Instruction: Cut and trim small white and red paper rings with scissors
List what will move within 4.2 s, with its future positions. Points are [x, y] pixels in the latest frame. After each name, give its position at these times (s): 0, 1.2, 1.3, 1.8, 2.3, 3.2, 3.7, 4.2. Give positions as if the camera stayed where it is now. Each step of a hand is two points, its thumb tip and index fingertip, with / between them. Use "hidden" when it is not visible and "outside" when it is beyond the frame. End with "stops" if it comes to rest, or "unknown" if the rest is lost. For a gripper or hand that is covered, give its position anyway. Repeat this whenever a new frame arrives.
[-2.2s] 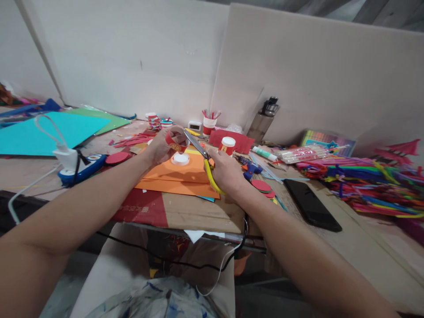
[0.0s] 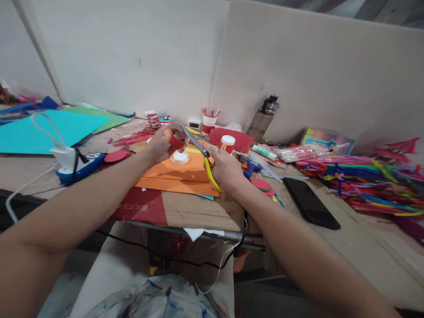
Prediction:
scissors with yellow and red handles: [205, 155] [206, 155] [206, 155] [207, 155] [206, 155] [207, 156] [215, 152] [220, 149]
red and white paper ring: [177, 137] [174, 135] [175, 135] [173, 135] [173, 136] [175, 135] [180, 142] [192, 149]
left hand: [190, 132]/[180, 137] [187, 130]/[180, 135] [187, 130]/[180, 136] [186, 130]/[180, 137] [188, 131]/[181, 138] [188, 136]/[182, 137] [191, 142]/[188, 141] [189, 153]/[191, 150]
right hand: [209, 160]/[206, 152] [210, 160]/[207, 152] [210, 160]/[206, 152] [209, 159]/[207, 150] [208, 162]/[207, 150] [206, 160]/[203, 153] [211, 157]/[209, 147] [208, 153]/[211, 142]

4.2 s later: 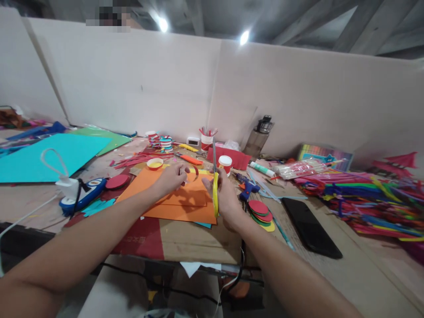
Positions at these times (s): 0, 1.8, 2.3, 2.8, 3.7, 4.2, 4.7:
scissors with yellow and red handles: [215, 175] hidden [227, 167] [222, 169] [213, 173] [209, 175] [220, 173]
red and white paper ring: [189, 173] [187, 170] [203, 181] [209, 176] [198, 175] [182, 163] [185, 166]
left hand: [187, 177]/[188, 174] [198, 170]/[190, 171] [207, 188]/[204, 182] [216, 177]/[210, 174] [209, 175]/[204, 172] [196, 159]/[196, 159] [197, 165]/[191, 168]

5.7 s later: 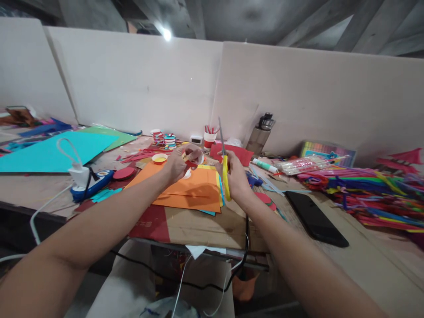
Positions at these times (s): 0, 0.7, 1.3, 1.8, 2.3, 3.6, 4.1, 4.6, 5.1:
scissors with yellow and red handles: [224, 159] [210, 170] stops
red and white paper ring: [193, 157] [189, 152] [187, 151] [186, 150] stops
left hand: [204, 151]/[197, 158] [194, 145]/[190, 145] [191, 142]/[187, 144] [191, 142]/[186, 143] [191, 141]/[186, 146] [191, 146]/[184, 151] [195, 149]/[187, 155] [191, 144]/[181, 149] [191, 145]/[182, 149]
right hand: [215, 163]/[216, 153] [208, 174]/[206, 163] [208, 175]/[203, 162] [208, 174]/[203, 162] [209, 175]/[204, 164] [209, 173]/[207, 163] [212, 174]/[207, 164] stops

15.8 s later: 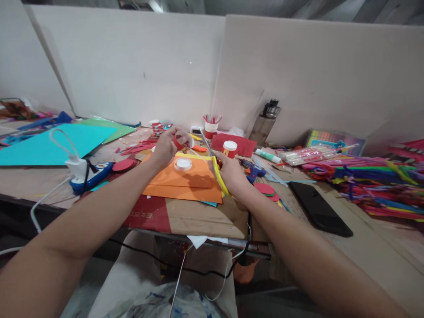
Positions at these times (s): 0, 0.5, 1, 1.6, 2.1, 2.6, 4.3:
scissors with yellow and red handles: [214, 159] [222, 154] [221, 153] [210, 161] [224, 155] [223, 156] [218, 156]
red and white paper ring: [184, 142] [195, 151] [192, 151] [186, 144] [188, 148] [194, 160] [185, 149]
left hand: [192, 136]/[185, 138] [207, 152]/[199, 150] [204, 148]/[197, 149] [198, 138]/[188, 141] [197, 145]/[191, 146] [199, 163]/[195, 157] [195, 143]/[195, 146]
right hand: [211, 161]/[208, 158] [207, 158]/[214, 154] [213, 155]/[215, 151] [207, 165]/[203, 156] [211, 154]/[214, 156] [204, 162]/[215, 155] [209, 157]/[211, 156]

